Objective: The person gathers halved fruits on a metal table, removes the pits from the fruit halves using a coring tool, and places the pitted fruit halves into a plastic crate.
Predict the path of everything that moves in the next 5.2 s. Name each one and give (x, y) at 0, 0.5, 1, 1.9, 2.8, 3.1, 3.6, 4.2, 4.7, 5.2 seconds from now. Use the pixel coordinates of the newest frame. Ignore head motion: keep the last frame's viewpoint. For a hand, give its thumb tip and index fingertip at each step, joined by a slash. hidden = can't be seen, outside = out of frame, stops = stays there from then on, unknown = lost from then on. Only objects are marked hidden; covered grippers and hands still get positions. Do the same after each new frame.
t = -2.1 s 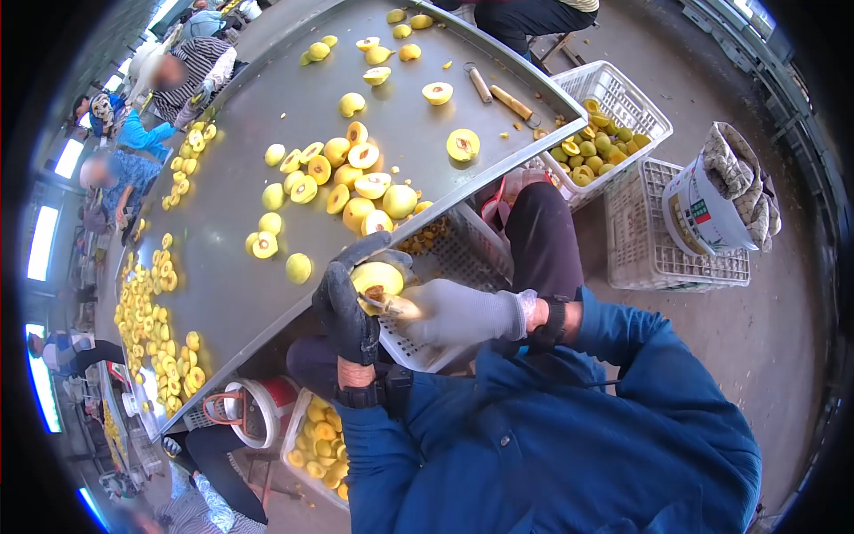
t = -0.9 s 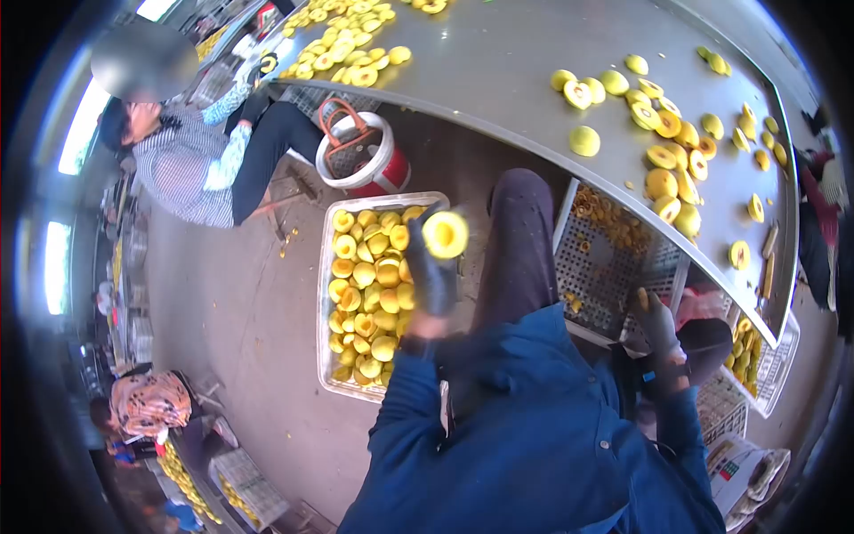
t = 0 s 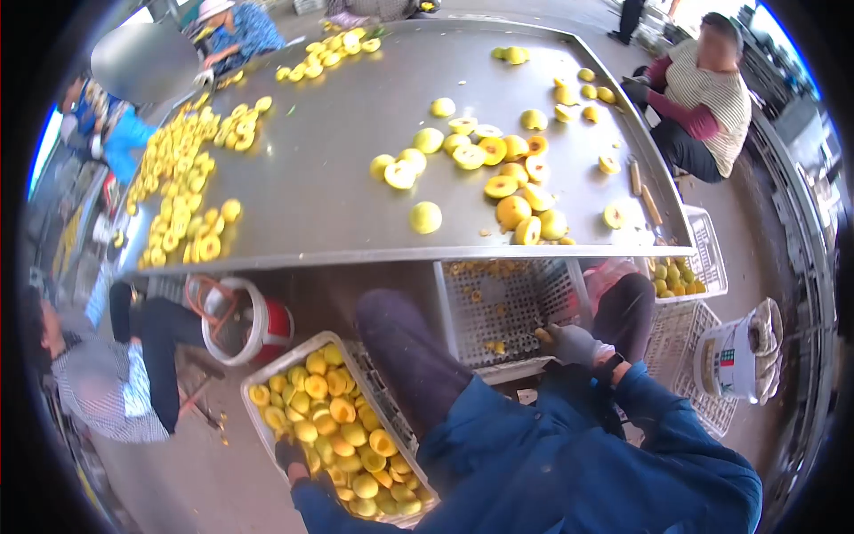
wooden-handled coring tool: (544, 335) (558, 330) (584, 261) (556, 258) (574, 313) (543, 320) (551, 332) (547, 333) (563, 327) (589, 277)
yellow peach half: (500, 187) (500, 187) (499, 185) (538, 246) (582, 278) (514, 285) hidden hidden hidden hidden
orange-yellow peach half: (491, 150) (491, 150) (491, 150) (491, 150) (491, 150) (491, 150) (491, 150) (491, 150) (490, 156) (518, 215)
left hand: (292, 434)/(285, 434) (482, 196)/(464, 178) (497, 185)/(489, 179) (504, 217)/(523, 200) (557, 235)/(586, 245) (473, 260)/(512, 247) (293, 407)/(288, 400) (370, 232)/(356, 206) (508, 169)/(507, 153) (520, 224)/(535, 208)
right hand: (541, 347)/(548, 336) (556, 341)/(564, 333) (582, 275)/(579, 264) (556, 272)/(562, 260) (574, 337)/(561, 338) (551, 334)/(548, 325) (554, 350)/(546, 334) (548, 345)/(543, 334) (561, 333)/(568, 329) (586, 289)/(576, 289)

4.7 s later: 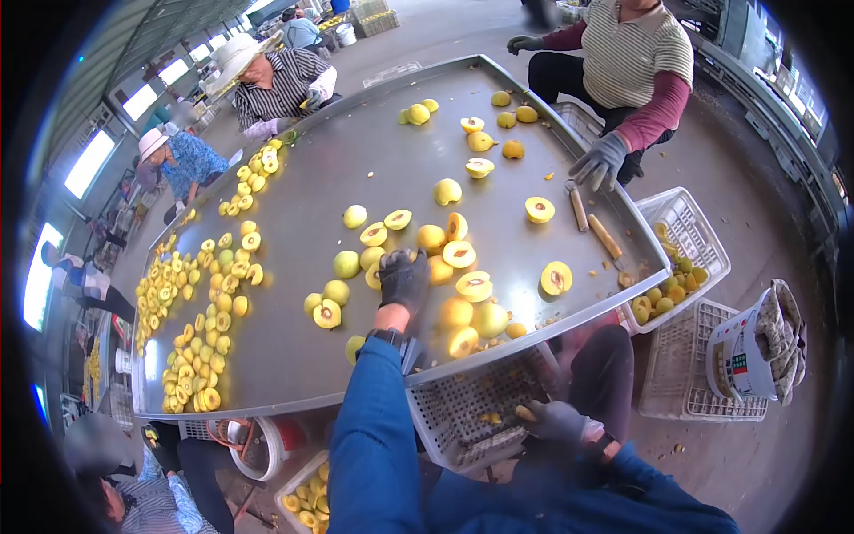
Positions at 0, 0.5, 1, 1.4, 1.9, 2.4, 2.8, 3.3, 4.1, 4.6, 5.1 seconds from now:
wooden-handled coring tool: (524, 413) (523, 378) (478, 392) (471, 423) (469, 416) (479, 440) (482, 438) (497, 422) (497, 439) (492, 448) (499, 436)
orange-yellow peach half: (406, 260) (425, 343) (450, 399) (450, 413) (455, 414) (469, 428) (457, 423) (369, 458) hidden hidden hidden
left hand: (425, 270)/(421, 251) (425, 356)/(435, 336) (448, 418)/(433, 373) (405, 406)/(444, 370) (421, 397)/(460, 380) (450, 414)/(485, 403) (424, 411)/(466, 392) (316, 457)/(363, 436) outside outside (292, 480)/(280, 470)
right hand: (521, 421)/(532, 412) (517, 396)/(513, 392) (471, 413)/(466, 398) (477, 435)/(490, 428) (482, 430)/(487, 423) (488, 464)/(480, 454) (485, 462)/(479, 452) (503, 430)/(513, 422) (502, 452)/(495, 438) (499, 458)/(502, 446) (507, 450)/(512, 433)

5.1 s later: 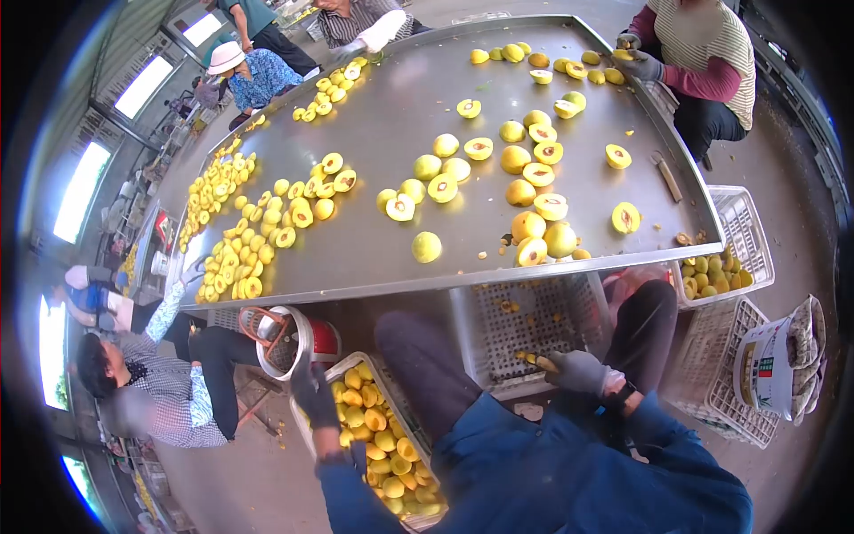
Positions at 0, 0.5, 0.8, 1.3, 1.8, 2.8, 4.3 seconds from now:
wooden-handled coring tool: (542, 362) (556, 333) (505, 316) (498, 320) (514, 344) (559, 340) (553, 352)
greenish-yellow peach half: (426, 247) (435, 249) (453, 292) (481, 308) (485, 312) (322, 427) hidden
left hand: (322, 367)/(313, 356) (420, 234)/(437, 230) (429, 295)/(466, 283) (450, 304)/(481, 279) (452, 296)/(488, 276) (322, 428)/(310, 411) (435, 257)/(423, 237)
right hand: (547, 378)/(555, 363) (553, 351)/(559, 335) (504, 333)/(519, 322) (504, 336)/(520, 333) (514, 380)/(504, 376) (561, 352)/(559, 341) (552, 363)/(563, 353)

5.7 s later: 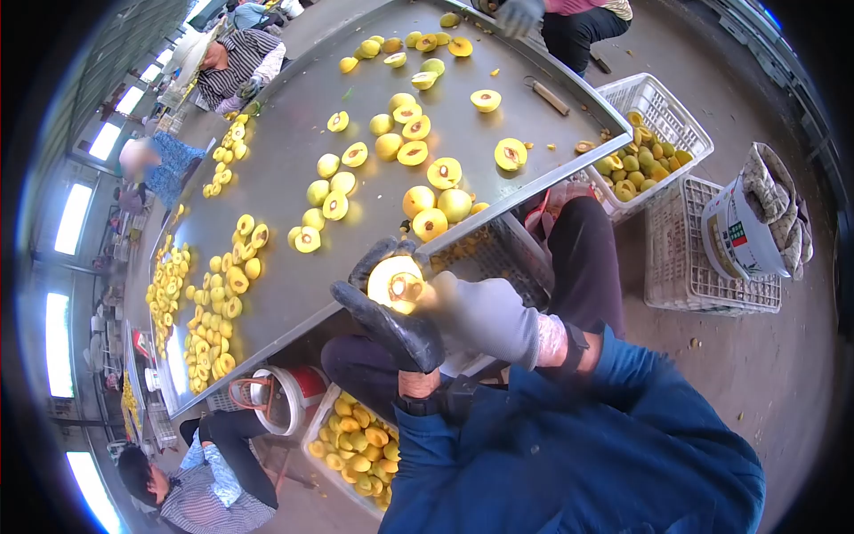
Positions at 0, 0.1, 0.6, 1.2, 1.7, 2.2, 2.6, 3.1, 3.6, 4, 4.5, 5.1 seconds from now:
wooden-handled coring tool: (419, 292) (422, 296) (411, 293) (429, 278) (413, 301) (431, 301) (421, 301) (417, 306) (418, 304) (421, 318) (422, 329) (413, 322)
orange-yellow peach half: (395, 283) (396, 284) (386, 278) (395, 262) (393, 288) (406, 298) (400, 294) (394, 302) (391, 301) (389, 307) (395, 320) (401, 326)
left hand: (333, 294)/(381, 247) (334, 296)/(383, 248) (329, 292)/(376, 244) (351, 261)/(380, 219) (365, 300)/(390, 272) (378, 332)/(376, 305) (368, 294)/(380, 257) (341, 296)/(386, 271) (344, 285)/(389, 268) (404, 294)/(371, 283) (356, 320)/(389, 287) (385, 323)/(387, 296)
right hand: (432, 312)/(445, 299) (435, 319)/(446, 300) (426, 324)/(432, 296) (428, 308)/(419, 294) (440, 310)/(443, 298) (454, 310)/(456, 296) (433, 327)/(434, 312) (433, 330)/(439, 309) (435, 329)/(440, 304) (430, 348)/(430, 332) (433, 343)/(441, 321) (418, 338)/(408, 308)

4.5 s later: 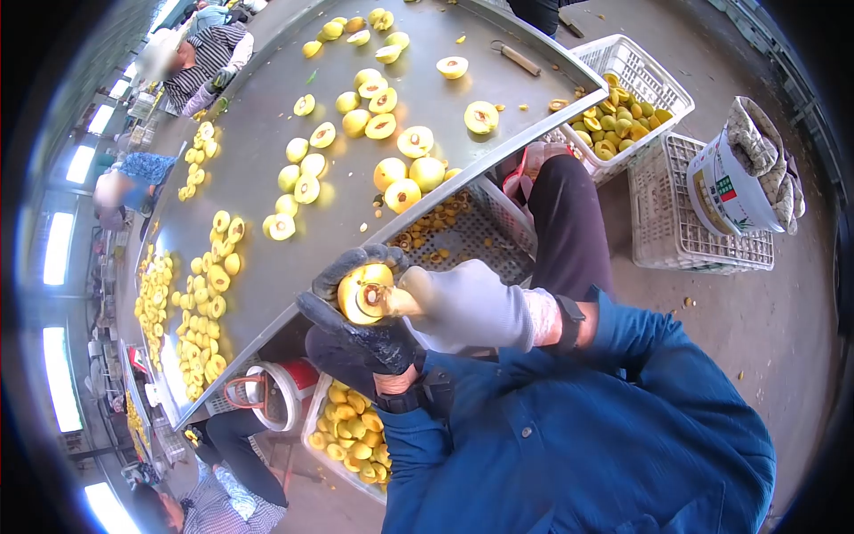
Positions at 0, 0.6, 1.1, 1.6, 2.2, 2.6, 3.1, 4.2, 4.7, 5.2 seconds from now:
wooden-handled coring tool: (396, 302) (383, 294) (385, 322) (385, 289) (395, 283) (402, 305) (419, 273) (485, 256) (477, 270) (473, 257)
orange-yellow peach half: (366, 294) (373, 302) (370, 289) (354, 289) (362, 271) (379, 276) (331, 290) hidden hidden hidden
left hand: (321, 298)/(355, 259) (355, 298)/(357, 271) (328, 302)/(341, 272) (292, 299)/(335, 255) (307, 260)/(364, 243) (325, 258)/(370, 238) (282, 304)/(310, 266) (428, 448)/(409, 453) (421, 447)/(405, 449) (390, 210)/(369, 200)
right hand: (409, 316)/(416, 291) (391, 311)/(377, 279) (394, 324)/(392, 301) (399, 306)/(412, 288) (398, 316)/(399, 317) (412, 331)/(415, 331) (424, 283)/(418, 273) (495, 272)/(492, 267) (482, 283)/(484, 273) (476, 274)/(484, 259)

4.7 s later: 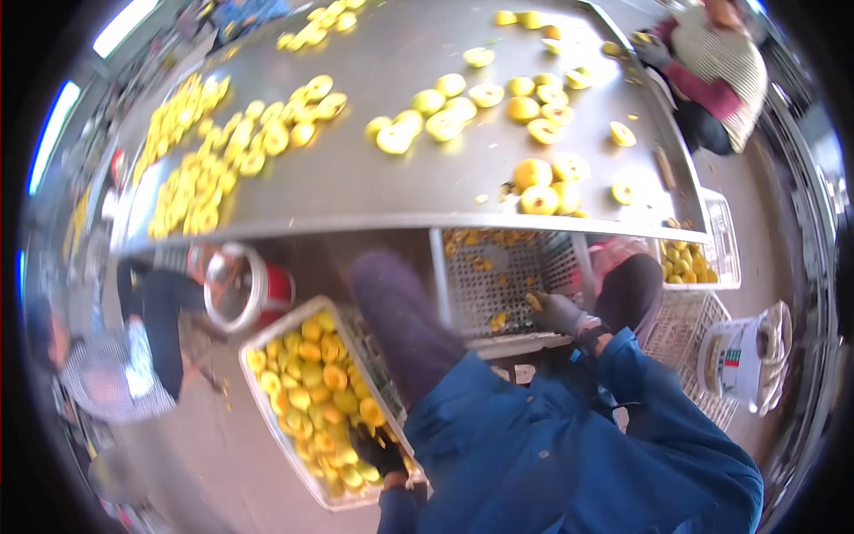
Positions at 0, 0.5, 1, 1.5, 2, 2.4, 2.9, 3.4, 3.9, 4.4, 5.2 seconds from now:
wooden-handled coring tool: (534, 302) (556, 292) (598, 196) (571, 251) (550, 264) (548, 270) (552, 280) (570, 271) (570, 278) (560, 285) (527, 278)
orange-yellow peach half: (539, 200) (539, 200) (563, 199) (560, 230) (557, 251) (566, 253) (573, 260) (593, 257) (592, 257) (613, 265) (519, 249)
left hand: (376, 429)/(357, 423) (530, 206)/(514, 183) (560, 199)/(550, 183) (542, 200)/(548, 177) (526, 224)/(539, 200) (551, 225)/(544, 194) (549, 243)/(553, 202) (585, 235)/(579, 200) (579, 222)/(582, 199) (616, 235)/(602, 204) (481, 226)/(519, 211)
right hand: (533, 315)/(536, 308) (553, 307)/(562, 299) (591, 218)/(600, 206) (562, 267)/(567, 246) (553, 287)/(561, 279) (548, 303)/(559, 288) (551, 317)/(561, 297) (570, 308)/(578, 291) (571, 306)/(577, 290) (562, 312)/(567, 290) (535, 286)/(542, 272)

